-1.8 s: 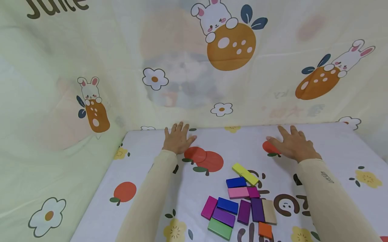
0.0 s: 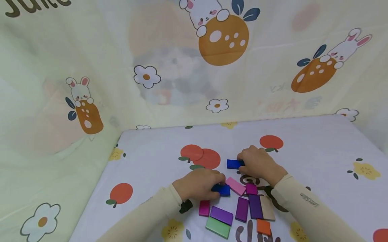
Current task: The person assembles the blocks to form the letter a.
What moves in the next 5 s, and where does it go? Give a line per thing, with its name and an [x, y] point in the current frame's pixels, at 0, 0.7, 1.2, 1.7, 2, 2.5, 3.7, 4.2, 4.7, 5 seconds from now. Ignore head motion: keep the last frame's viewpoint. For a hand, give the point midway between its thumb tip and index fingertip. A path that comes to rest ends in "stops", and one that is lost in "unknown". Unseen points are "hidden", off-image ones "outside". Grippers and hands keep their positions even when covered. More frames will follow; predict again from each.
blue rectangular block: [236, 164] [234, 154] [235, 149] [235, 148] [236, 148] [236, 147] [236, 146] [236, 145] stops
blue rectangular block: [222, 190] [217, 154] [222, 150] [224, 148] [226, 147] hidden hidden hidden [224, 144] [225, 144]
long yellow block: [238, 170] [238, 170] [238, 170] [238, 170] [255, 166] [255, 161] [251, 151] [251, 149] stops
left hand: [226, 188] [220, 155] [225, 150] [231, 148] [233, 148] [234, 147] [235, 146] [234, 145] [230, 145] [231, 145]
right hand: [244, 166] [243, 154] [244, 148] [245, 145] [251, 150] [253, 151] [253, 155] [253, 153] stops

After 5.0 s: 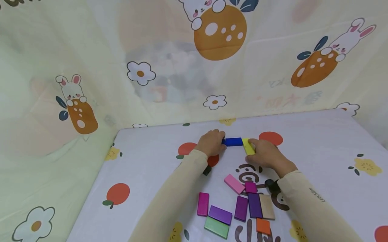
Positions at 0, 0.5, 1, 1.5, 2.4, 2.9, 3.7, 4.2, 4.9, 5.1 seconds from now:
light pink block: [235, 184] [235, 184] [235, 184] [235, 184] [235, 184] [235, 184] [235, 184] [235, 183] [238, 163] [239, 163]
left hand: [230, 142] [231, 142] [231, 142] [231, 142] [231, 141] [231, 141] [233, 144] [236, 179] [239, 163] [240, 163]
right hand: [251, 148] [251, 149] [251, 149] [251, 149] [252, 150] [252, 150] [251, 151] [248, 174] [255, 152] [255, 151]

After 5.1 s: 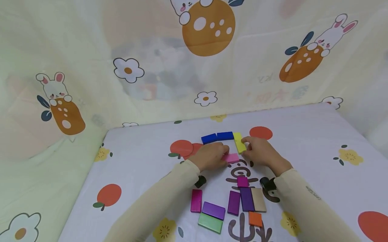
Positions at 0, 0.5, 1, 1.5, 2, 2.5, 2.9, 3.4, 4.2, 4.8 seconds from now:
magenta rectangular block: [196, 201] [196, 201] [196, 201] [196, 199] [197, 190] [210, 162] [216, 161] [217, 161] [224, 159] hidden
left hand: [232, 158] [233, 158] [232, 158] [205, 193] [205, 189] [212, 163] [219, 160] [220, 160] [230, 159] [230, 159]
right hand: [246, 147] [246, 146] [246, 146] [238, 156] [237, 158] [237, 158] [237, 157] [238, 157] [241, 160] [242, 180]

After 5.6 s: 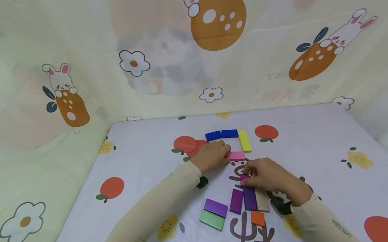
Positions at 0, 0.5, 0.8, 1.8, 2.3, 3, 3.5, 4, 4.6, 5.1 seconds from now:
small magenta square block: [245, 179] [252, 163] [250, 157] stops
right hand: [246, 179] [252, 166] [252, 159] [255, 156] [257, 153] stops

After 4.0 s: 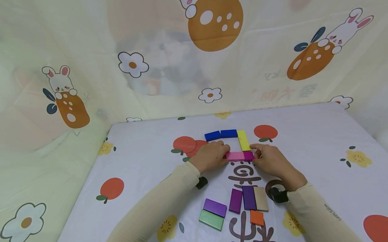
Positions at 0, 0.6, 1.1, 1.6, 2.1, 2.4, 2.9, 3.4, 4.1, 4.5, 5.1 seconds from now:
bright violet block: [215, 208] [215, 208] [215, 208] [215, 208] [215, 208] [215, 208] [220, 208] [216, 197] [205, 171] stops
plum purple block: [236, 201] [236, 201] [236, 201] [236, 201] [236, 201] [236, 201] [235, 200] [236, 198] [232, 194] [223, 190] [220, 183]
left hand: [233, 157] [233, 157] [233, 157] [232, 157] [233, 157] [233, 156] [227, 205] [220, 193] [212, 170] stops
right hand: [257, 152] [257, 152] [256, 152] [256, 152] [255, 152] [254, 152] [237, 183] [235, 198] [232, 195] [230, 188] [227, 184]

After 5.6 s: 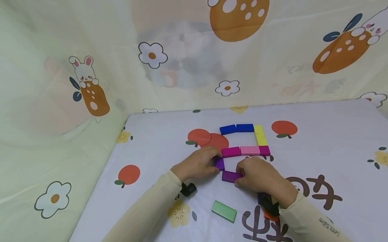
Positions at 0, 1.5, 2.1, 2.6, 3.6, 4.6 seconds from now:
green block: [224, 211] [236, 202] [250, 192] [255, 186] [256, 182] [257, 182]
dark indigo block: [263, 198] hidden hidden hidden [271, 180] [273, 172]
left hand: [226, 163] [234, 176] [234, 176] [234, 176] [238, 177] [252, 181]
right hand: [240, 179] [245, 202] [256, 192] [262, 186] [264, 179] [273, 171]

